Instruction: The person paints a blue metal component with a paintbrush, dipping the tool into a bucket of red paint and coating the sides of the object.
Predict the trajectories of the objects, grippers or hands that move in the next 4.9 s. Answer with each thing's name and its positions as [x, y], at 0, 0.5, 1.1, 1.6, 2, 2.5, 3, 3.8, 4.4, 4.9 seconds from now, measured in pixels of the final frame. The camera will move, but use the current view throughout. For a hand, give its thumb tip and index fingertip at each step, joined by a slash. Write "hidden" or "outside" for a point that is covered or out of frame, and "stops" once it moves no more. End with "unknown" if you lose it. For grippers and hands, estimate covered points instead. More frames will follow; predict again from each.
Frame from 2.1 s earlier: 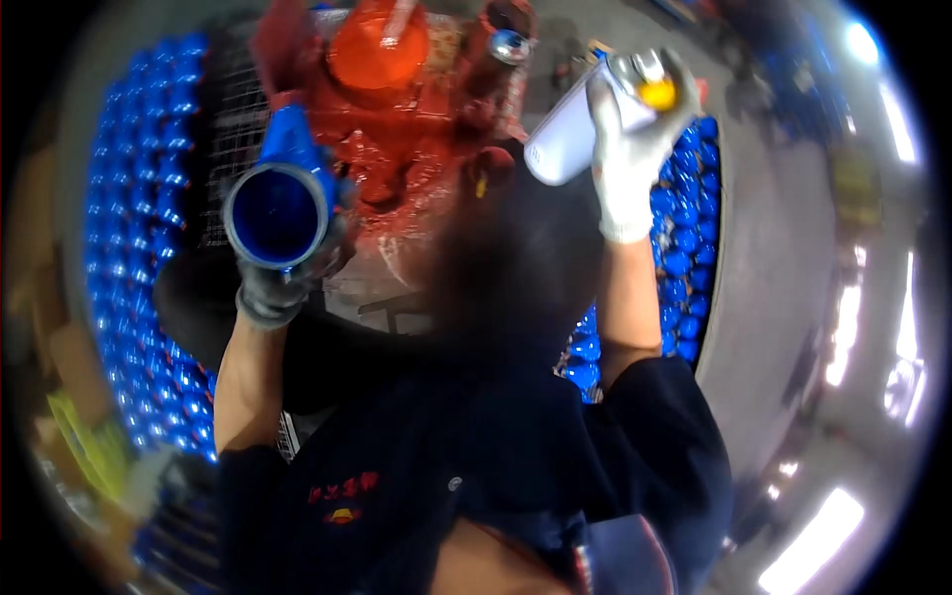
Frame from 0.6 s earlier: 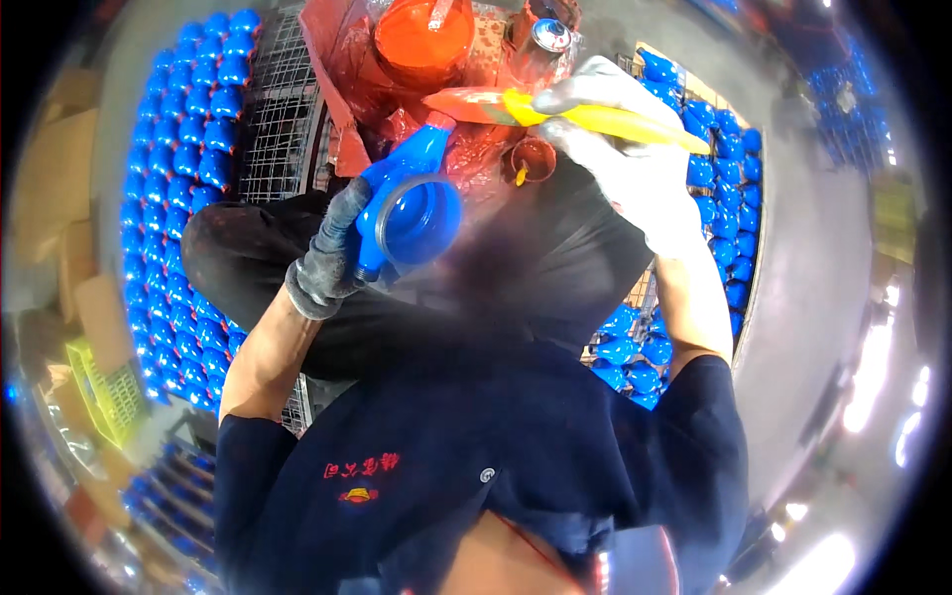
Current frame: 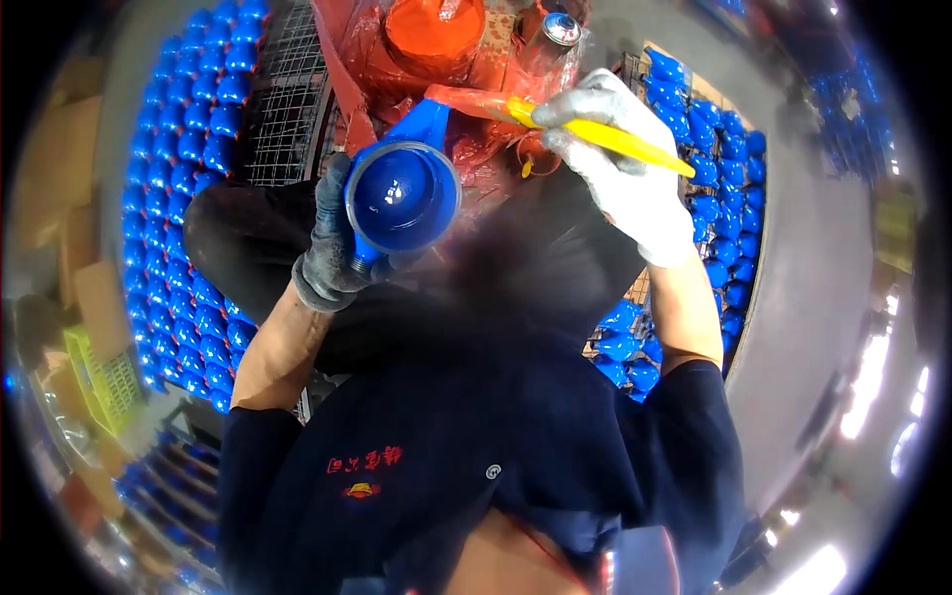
yellow-handled paintbrush: [553, 125] [528, 104] [487, 57] [542, 13] [563, 31] [598, 81] [518, 159] [592, 132] [541, 121] [579, 114]
blue metal valve housing: [405, 186] [350, 151] [260, 37] [369, 69] [454, 157] [426, 144] [381, 125] [350, 150] [462, 225] [412, 208]
left hand: [331, 151]/[427, 165] [314, 145]/[407, 121] [181, 60]/outside [393, 104]/[340, 36] [437, 174]/[442, 129] [443, 184]/[404, 102] [368, 126]/[372, 80] [334, 109]/[414, 113] [462, 260]/[463, 173] [388, 177]/[425, 140]
right hand: [547, 141]/[540, 116] [530, 119]/[530, 102] [487, 59]/[476, 50] [537, 39]/[539, 15] outside [562, 67]/[559, 56] [509, 188]/[503, 162] [604, 169]/[609, 140] [524, 76]/[540, 96] [568, 124]/[560, 101]

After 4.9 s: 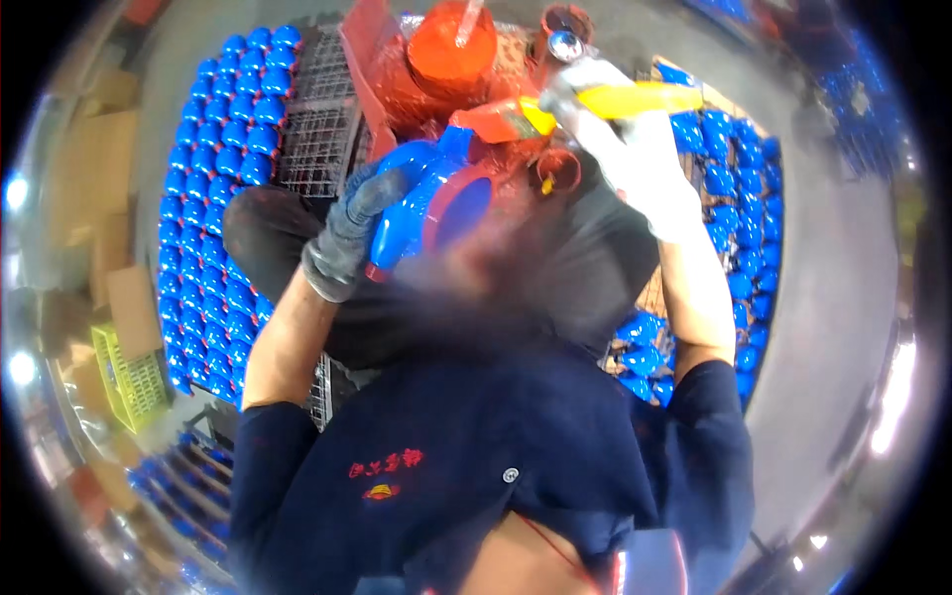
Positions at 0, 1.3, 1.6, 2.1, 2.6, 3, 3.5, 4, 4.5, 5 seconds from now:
yellow-handled paintbrush: [565, 109] [737, 74] [788, 114] [682, 113] [671, 106] [725, 108] [563, 42] [585, 118] [551, 140] [568, 140]
blue metal valve housing: [428, 204] [279, 275] [271, 269] hidden hidden hidden hidden hidden hidden hidden
blue metal valve housing: [689, 137] [689, 137] [689, 137] [689, 137] [688, 150] [669, 115] [489, 185] [454, 226] [472, 244] [423, 217]
left hand: [404, 173]/[440, 147] [292, 267]/[267, 275] [290, 270]/[265, 273] [257, 271]/[236, 274] [214, 278]/[192, 275] [176, 149]/[156, 143] [421, 138]/[538, 170] [467, 266]/[437, 182] [470, 275]/[466, 197] [348, 196]/[446, 177]
right hand: [556, 118]/[548, 99] [700, 43]/[699, 39] [745, 62]/[751, 53] [666, 117]/[659, 106] [659, 126]/[659, 126] [695, 115]/[708, 113] [577, 55]/[553, 33] [577, 118]/[573, 99] [535, 122]/[542, 135] [563, 158]/[562, 137]

